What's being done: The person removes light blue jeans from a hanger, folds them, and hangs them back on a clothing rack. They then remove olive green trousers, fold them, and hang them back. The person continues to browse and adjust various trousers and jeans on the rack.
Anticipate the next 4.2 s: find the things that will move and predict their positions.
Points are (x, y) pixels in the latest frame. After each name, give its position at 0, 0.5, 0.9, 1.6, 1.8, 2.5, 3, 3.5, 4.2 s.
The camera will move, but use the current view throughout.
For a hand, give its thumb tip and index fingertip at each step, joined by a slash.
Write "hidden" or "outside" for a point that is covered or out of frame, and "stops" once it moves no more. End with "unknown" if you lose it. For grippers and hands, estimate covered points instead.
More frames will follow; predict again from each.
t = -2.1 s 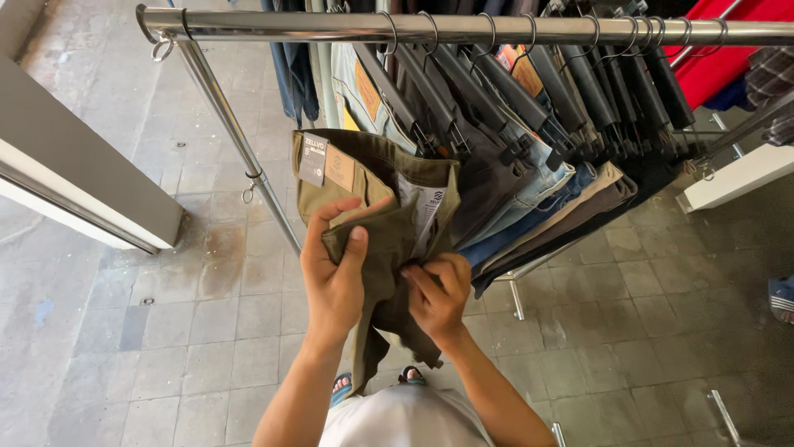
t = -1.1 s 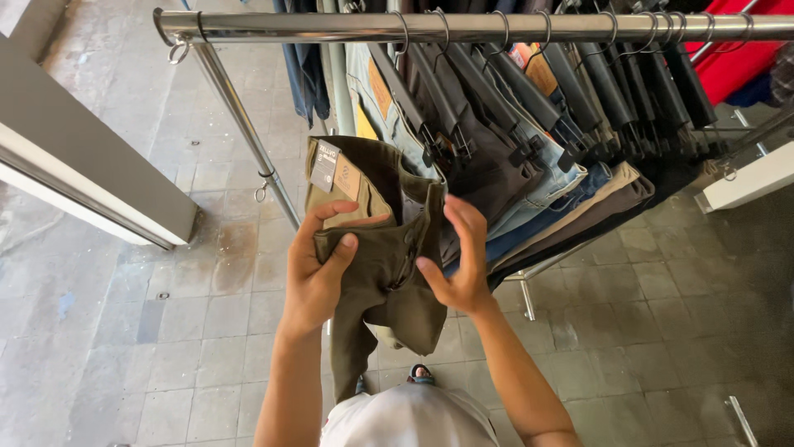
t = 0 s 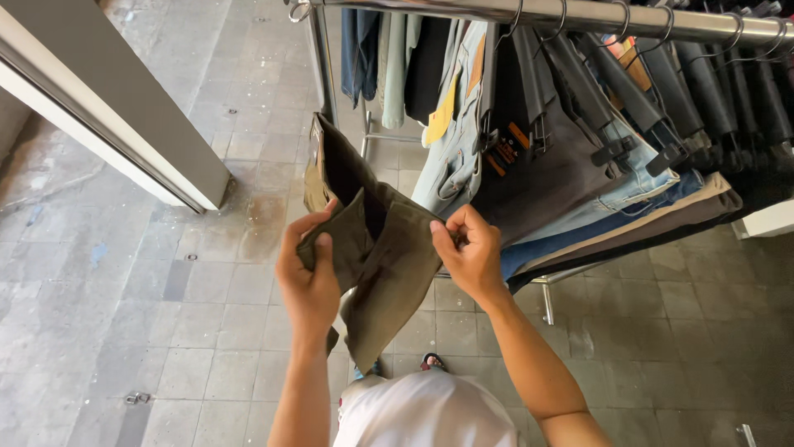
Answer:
olive green trousers: (375, 255) (383, 251) (399, 291) (457, 278) (495, 276) (541, 292) (554, 302) (540, 316) (541, 327)
black clip hanger: (531, 81) (531, 81) (531, 81) (531, 81) (531, 81) (541, 79) (598, 173) (587, 247) (611, 266)
left hand: (322, 236)/(326, 218) (400, 269)/(360, 205) (360, 262)/(338, 189) (397, 226)/(395, 225) (436, 242)/(435, 242) (502, 256)/(496, 249) (542, 265)/(522, 250) (529, 274)/(515, 265) (514, 287)/(501, 273)
right hand: (431, 225)/(446, 238) (418, 251)/(401, 201) (411, 281)/(402, 211) (500, 256)/(515, 252) (566, 204)/(560, 193) (553, 122)/(531, 115) (617, 213)/(579, 219) (580, 266)/(571, 238) (589, 280)/(592, 252)

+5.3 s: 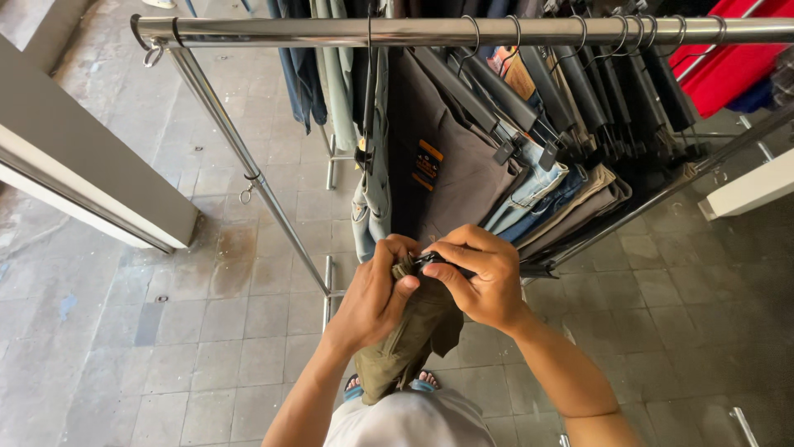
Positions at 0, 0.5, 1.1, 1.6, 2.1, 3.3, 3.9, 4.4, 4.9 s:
olive green trousers: (407, 335) (405, 330) (415, 309) (403, 298) (426, 292) (573, 368) (558, 368) (570, 342) (576, 313)
black clip hanger: (434, 262) (430, 263) (468, 247) (467, 254) (451, 240) (567, 290) (581, 289) (593, 266) (591, 250)
left hand: (417, 270)/(406, 259) (417, 271)/(403, 261) (404, 257)/(371, 250) (375, 252)/(344, 246) (341, 241)/(319, 239) (647, 335)/(662, 321) (655, 313)/(657, 312) (654, 288)/(660, 276) (555, 266)/(533, 229)
right hand: (422, 260)/(425, 251) (426, 266)/(430, 248) (478, 274)/(472, 261) (494, 239)/(503, 230) (556, 265)/(559, 262) (644, 342)/(648, 348) (650, 332)/(643, 351) (659, 293)/(654, 292) (712, 290)/(695, 290)

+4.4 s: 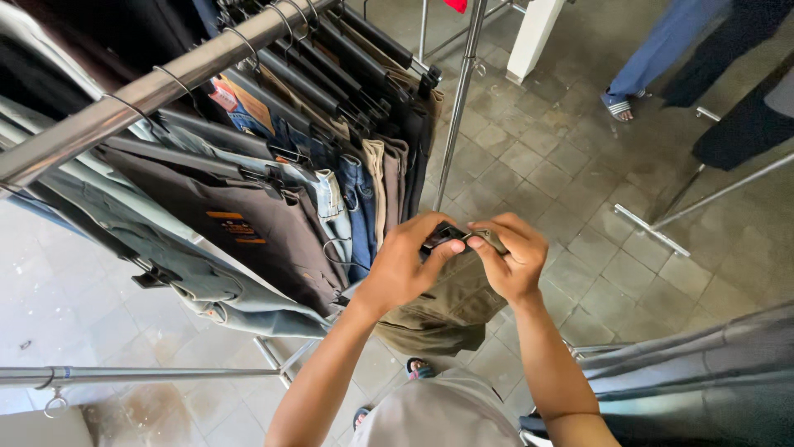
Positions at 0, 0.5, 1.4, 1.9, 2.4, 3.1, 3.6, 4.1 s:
olive green trousers: (447, 310) (440, 274) (350, 356) outside outside (35, 347) (74, 361) (74, 361)
black clip hanger: (397, 263) (395, 239) (309, 349) outside outside outside outside outside
light blue jeans with yellow tag: (198, 273) (198, 273) (198, 273) (198, 273) (198, 273) (198, 273) (211, 268) (162, 279)
left hand: (460, 236)/(460, 219) (385, 266)/(349, 244) (305, 375)/(282, 390) outside outside (155, 366)/(95, 364) (260, 349)/(208, 368) (213, 282)/(140, 291)
right hand: (471, 231)/(470, 230) (509, 193)/(501, 197) (393, 246)/(390, 229) outside outside outside/(5, 263) (216, 335)/(207, 328) (276, 229)/(298, 202)

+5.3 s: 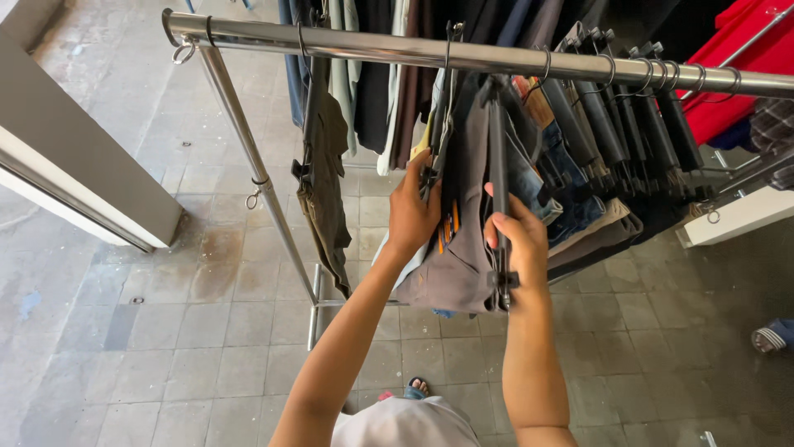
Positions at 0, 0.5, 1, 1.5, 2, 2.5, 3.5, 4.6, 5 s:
olive green trousers: (325, 186) (325, 186) (325, 186) (325, 186) (308, 149) (326, 189) stops
light blue jeans with yellow tag: (428, 168) (418, 183) (392, 175) (392, 175) (392, 175) (411, 191) (481, 188) (449, 204) (449, 204)
gray-brown trousers with orange tag: (465, 236) (482, 306) (471, 345) (375, 217) (356, 202) (376, 203) stops
faded blue jeans with orange label: (524, 168) (524, 168) (524, 168) (524, 168) (524, 168) (524, 168) (560, 207) (499, 206) (499, 206)
cream trousers: (595, 223) (595, 223) (595, 223) (595, 223) (595, 223) (595, 223) (595, 223) (595, 223) (562, 209)
left hand: (437, 183)/(427, 150) (439, 238)/(429, 196) (408, 216)/(417, 203) (325, 227)/(291, 216) (309, 185)/(297, 163) (414, 256)/(392, 246) (512, 188)/(487, 160) (576, 231)/(586, 222) (561, 233)/(569, 217)
right hand: (496, 217)/(489, 185) (545, 313)/(515, 269) (528, 313)/(477, 298) (387, 133)/(372, 134) (359, 107)/(351, 105) (485, 216)/(546, 209) (595, 232)/(597, 202) (609, 187)/(644, 170) (614, 162)/(612, 147)

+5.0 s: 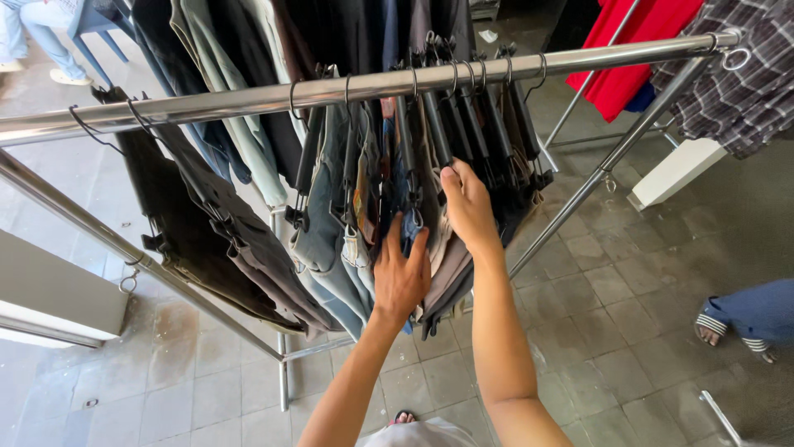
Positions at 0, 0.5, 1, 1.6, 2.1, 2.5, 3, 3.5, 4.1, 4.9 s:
olive green trousers: (192, 248) (192, 248) (192, 248) (192, 248) (192, 248) (192, 248) (192, 248) (192, 248) (192, 248) (150, 195)
black clip hanger: (136, 174) (136, 174) (136, 174) (136, 174) hidden hidden hidden hidden hidden (185, 170)
gray-brown trousers with orange tag: (261, 255) (261, 255) (261, 255) (261, 255) (261, 255) (261, 255) (261, 255) (261, 255) (261, 255) (242, 279)
dark blue jeans: (403, 211) (408, 207) (400, 208) (404, 222) (427, 217) stops
cream trousers: (437, 217) (445, 218) (445, 233) (472, 305) (489, 428) (395, 416) (232, 331) (190, 317) (200, 259) (164, 197)
left hand: (423, 245)/(425, 228) (423, 249)/(429, 228) (402, 247)/(416, 228) (424, 270)/(420, 239) (368, 324)/(373, 277) (236, 349)/(236, 323) (121, 352)/(131, 321) (155, 321)/(122, 299) (152, 299)/(112, 286) (160, 231)/(141, 221)
right hand: (446, 166)/(452, 149) (440, 159)/(438, 148) (460, 168)/(458, 190) (538, 324)/(495, 285) outside/(514, 435) (405, 421)/(355, 402) (114, 290)/(106, 302) (74, 199)/(86, 216) (155, 253)/(152, 220) (199, 233)/(209, 221)

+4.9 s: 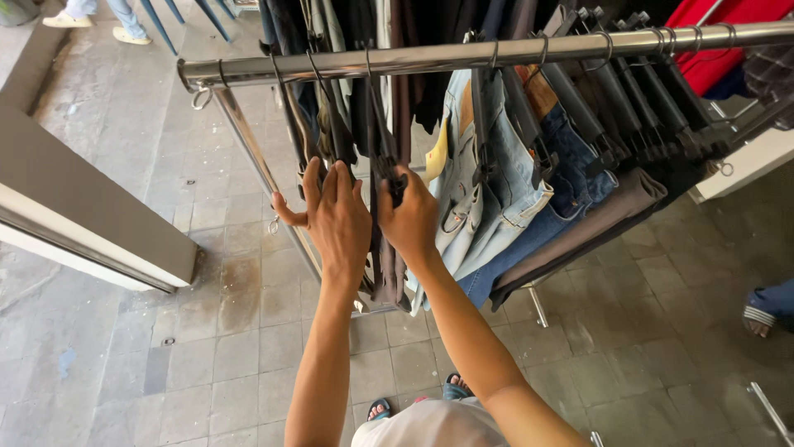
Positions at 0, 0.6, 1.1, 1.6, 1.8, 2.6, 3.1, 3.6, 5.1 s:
olive green trousers: (337, 143) (377, 183) stops
black clip hanger: (335, 124) (317, 131) stops
gray-brown trousers with orange tag: (387, 230) (410, 189) stops
cream trousers: (304, 149) (318, 255) stops
black jeans with brown patch: hidden hidden (683, 150) (678, 151) (675, 157) (687, 142) (706, 161) outside outside
black trousers: hidden hidden hidden (657, 143) (657, 143) (684, 134) (661, 153) (666, 180) (778, 164)
gray trousers: (602, 217) (602, 217) (611, 162) (599, 155) (601, 155) (630, 149) (613, 156) (624, 165) (702, 168)
left hand: (356, 175)/(341, 165) (532, 259)/(545, 254) (686, 206)/(706, 196) (689, 190)/(663, 175) (683, 184)/(658, 168) (735, 183)/(702, 170) (655, 189)/(658, 175) (639, 195)/(658, 177) (681, 185)/(679, 162)
right hand: (383, 180)/(390, 170) (600, 236)/(589, 222) (711, 140)/(713, 130) (695, 128)/(694, 125) (750, 127)/(745, 123) (703, 157)/(736, 112) (755, 139)/(767, 147) (658, 160)/(678, 129) (718, 106)/(699, 115)

